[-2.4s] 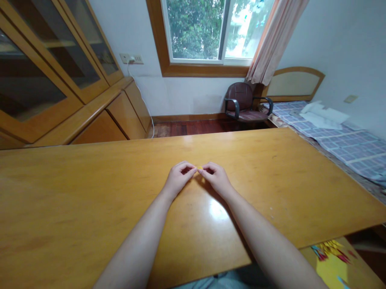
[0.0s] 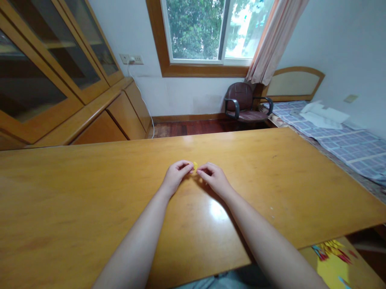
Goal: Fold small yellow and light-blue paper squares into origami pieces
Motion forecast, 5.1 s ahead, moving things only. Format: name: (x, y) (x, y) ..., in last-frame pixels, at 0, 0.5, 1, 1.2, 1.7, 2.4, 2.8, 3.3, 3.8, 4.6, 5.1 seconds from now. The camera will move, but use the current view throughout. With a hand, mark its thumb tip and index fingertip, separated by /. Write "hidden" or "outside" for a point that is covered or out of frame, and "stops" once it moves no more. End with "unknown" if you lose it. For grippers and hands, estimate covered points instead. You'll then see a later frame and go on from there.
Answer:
left hand: (194, 166)/(193, 168) (196, 168)/(195, 170) (197, 171)/(196, 161) (197, 171)/(200, 169) (197, 169)/(197, 169) (195, 168)/(195, 167) (195, 168)/(195, 166) (195, 169)/(194, 168) (195, 170)/(194, 168) (196, 171)/(195, 171) (196, 172)/(196, 172)

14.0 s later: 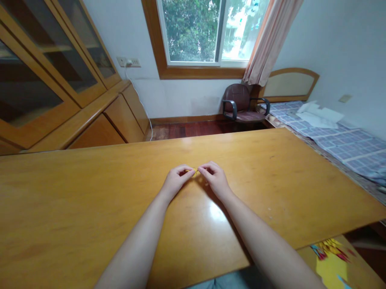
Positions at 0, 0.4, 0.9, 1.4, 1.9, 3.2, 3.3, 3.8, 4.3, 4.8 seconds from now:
right hand: (199, 169)/(199, 172) (200, 173)/(199, 166) (197, 175)/(193, 173) (197, 174)/(194, 174) (198, 172)/(196, 174) (199, 171)/(201, 163) (199, 171)/(201, 163) (198, 172)/(201, 163) (199, 172)/(202, 164) (200, 172)/(203, 168)

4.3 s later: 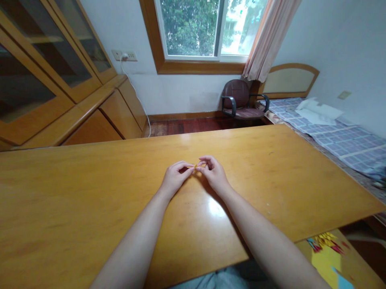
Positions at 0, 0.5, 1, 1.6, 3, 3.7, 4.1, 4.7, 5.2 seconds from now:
right hand: (197, 168)/(200, 160) (199, 168)/(201, 164) (198, 168)/(200, 167) (196, 169)/(196, 168) (197, 167)/(198, 169) (198, 166)/(198, 168) (198, 166)/(198, 168) (199, 164)/(199, 166) (194, 168)/(195, 168)

